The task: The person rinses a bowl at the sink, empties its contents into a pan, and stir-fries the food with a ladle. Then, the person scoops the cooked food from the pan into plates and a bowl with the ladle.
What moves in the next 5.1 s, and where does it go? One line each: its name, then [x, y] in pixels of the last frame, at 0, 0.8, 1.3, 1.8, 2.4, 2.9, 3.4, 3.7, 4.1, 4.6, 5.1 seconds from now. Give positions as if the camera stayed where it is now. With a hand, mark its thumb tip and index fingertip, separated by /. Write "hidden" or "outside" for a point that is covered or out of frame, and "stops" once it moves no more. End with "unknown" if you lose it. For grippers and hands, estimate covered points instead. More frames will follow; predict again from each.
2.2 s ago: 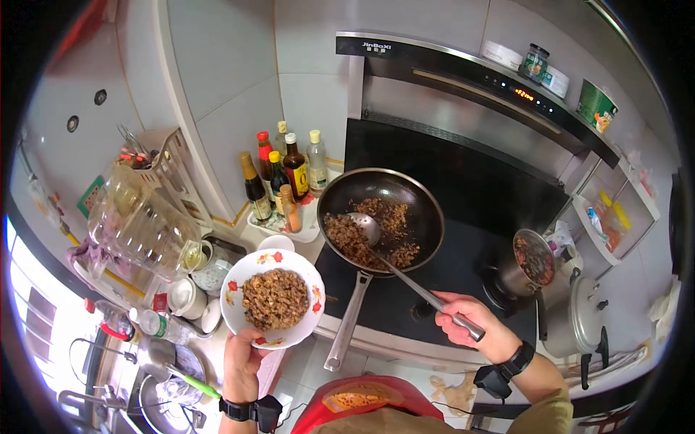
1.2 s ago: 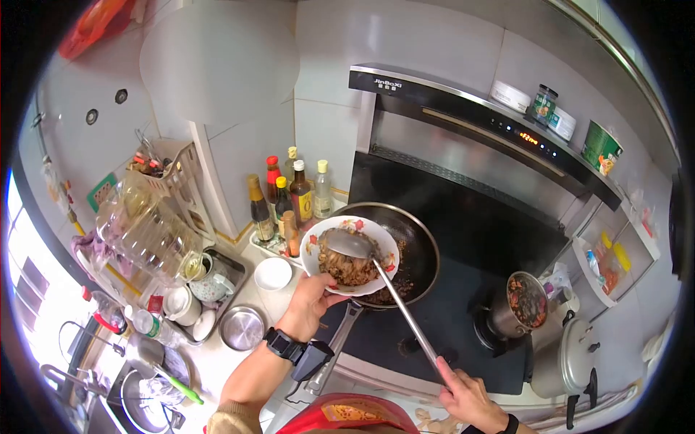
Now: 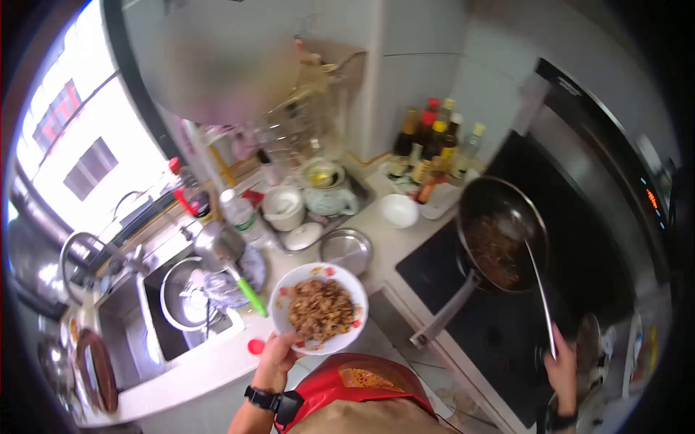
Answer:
white floral bowl: [318, 308] [289, 288] stops
long steel ladle: [538, 277] [512, 291] [527, 295] [537, 305] [544, 283] [541, 265] [541, 308] [513, 291] [513, 307] [432, 345] [338, 333]
black wok with steel handle: [503, 234] [503, 234] [502, 237] [502, 234] [502, 235] [502, 233] [501, 234] [501, 234] [499, 245] [352, 254] [226, 281]
left hand: [299, 338]/[299, 327] [350, 329]/[360, 333] [457, 326]/[468, 318] [466, 325]/[472, 319] [466, 321]/[476, 319] [464, 317]/[472, 321] [473, 313]/[480, 312] [470, 322]/[471, 314] [441, 364]/[447, 353] outside/[328, 433] outside
right hand: [549, 355]/[555, 323] [521, 370]/[531, 336] [528, 376]/[540, 342] [534, 384]/[549, 351] [546, 356]/[555, 324] [539, 341]/[547, 308] [536, 382]/[550, 346] [520, 371]/[531, 337] [518, 402]/[530, 371] [495, 403]/[487, 393] [429, 388]/[408, 379]

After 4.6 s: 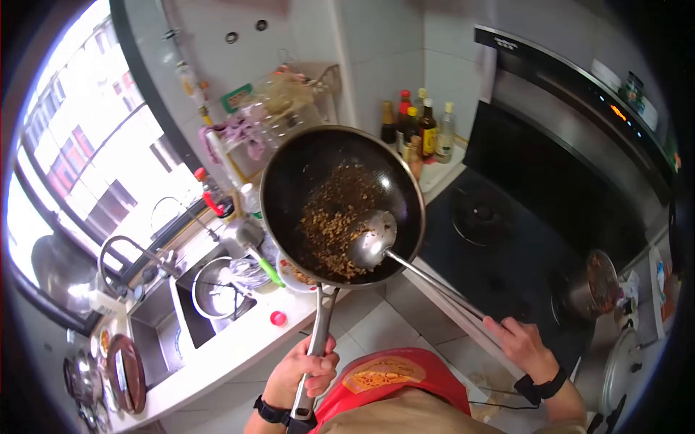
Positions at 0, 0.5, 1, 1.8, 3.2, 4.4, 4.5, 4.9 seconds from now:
long steel ladle: [424, 277] [339, 274] [352, 261] [331, 262] [344, 273] [311, 292] [325, 283] [311, 277]
black wok with steel handle: [342, 206] [229, 245] [233, 233] [231, 229] [234, 229] [225, 244] [224, 246] [218, 248]
left hand: [328, 367]/[327, 352] [258, 383]/[255, 370] [279, 379]/[272, 366] [276, 370]/[271, 363] [264, 379]/[260, 371] [253, 387]/[251, 377] [251, 387]/[250, 378] [246, 387]/[247, 378]
right hand: [503, 336]/[488, 319] [430, 323]/[404, 308] [439, 291]/[419, 282] [421, 294]/[400, 284] [427, 290]/[408, 285] [414, 304]/[390, 300] [420, 292]/[396, 289] [412, 300]/[383, 289]

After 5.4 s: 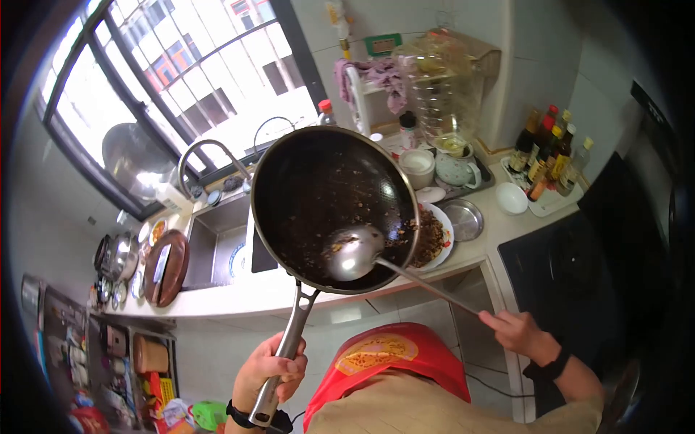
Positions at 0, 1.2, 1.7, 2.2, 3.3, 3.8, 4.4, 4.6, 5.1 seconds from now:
long steel ladle: [410, 276] [214, 278] [220, 260] [212, 269] [214, 267] [214, 260] [227, 271] [211, 246] [207, 251]
black wok with steel handle: [335, 209] [169, 276] [181, 268] [184, 272] [183, 276] [186, 273] stops
left hand: [292, 366]/[299, 352] [182, 347]/[188, 342] [193, 333]/[198, 329] [201, 340]/[205, 334] [210, 337]/[212, 335] [209, 334]/[216, 334] [211, 336]/[217, 334] [208, 335]/[212, 332] [205, 332]/[214, 328]
right hand: [503, 328]/[487, 313] [253, 297]/[240, 277] [253, 278]/[244, 261] [237, 282]/[232, 265] [232, 294]/[237, 273] [249, 276]/[236, 260] [262, 269]/[243, 262] [251, 266]/[233, 254] [245, 278]/[231, 261]

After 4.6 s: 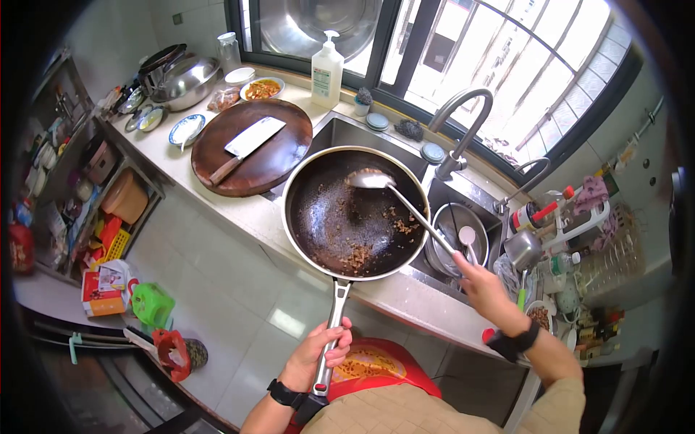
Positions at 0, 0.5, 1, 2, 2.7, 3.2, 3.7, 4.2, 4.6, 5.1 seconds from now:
long steel ladle: [413, 210] [404, 212] [406, 213] [457, 311] [532, 375] [543, 375] [542, 356] [543, 349] [548, 363] [543, 366]
black wok with steel handle: [355, 213] [355, 213] [352, 213] [426, 250] [565, 323] [595, 330] [600, 328] [599, 326] [601, 326] [604, 332]
left hand: [341, 330]/[348, 326] [340, 323]/[355, 323] [344, 336]/[348, 328] [343, 413]/[346, 385] outside [527, 433]/[531, 415] [541, 428]/[543, 410] [543, 426]/[545, 408] [545, 423]/[546, 407] [551, 424]/[550, 409]
right hand: [462, 285]/[455, 257] [451, 295]/[447, 262] [448, 297]/[447, 263] [485, 384]/[496, 360] [530, 423]/[540, 412] [529, 424]/[540, 414] [522, 406]/[534, 395] [523, 401]/[535, 389] [527, 416]/[539, 407] [529, 416]/[541, 406]

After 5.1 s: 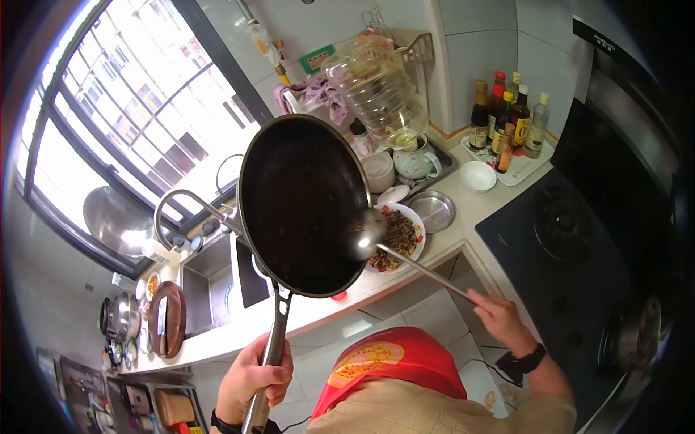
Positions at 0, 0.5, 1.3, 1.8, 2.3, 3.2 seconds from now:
long steel ladle: [410, 263] [431, 258] [420, 260] [372, 256] [403, 251] [257, 300]
black wok with steel handle: [305, 206] [297, 214] [285, 219] [282, 216] [275, 221] [171, 318]
left hand: [290, 376]/[284, 356] [286, 374]/[285, 358] [279, 372]/[280, 356] [277, 371]/[280, 354] [281, 374]/[281, 356] [188, 404]/[194, 391]
right hand: [479, 310]/[473, 292] [496, 304]/[489, 287] [490, 317]/[484, 299] [448, 317]/[443, 297] [476, 306]/[466, 289] [302, 376]/[302, 351]

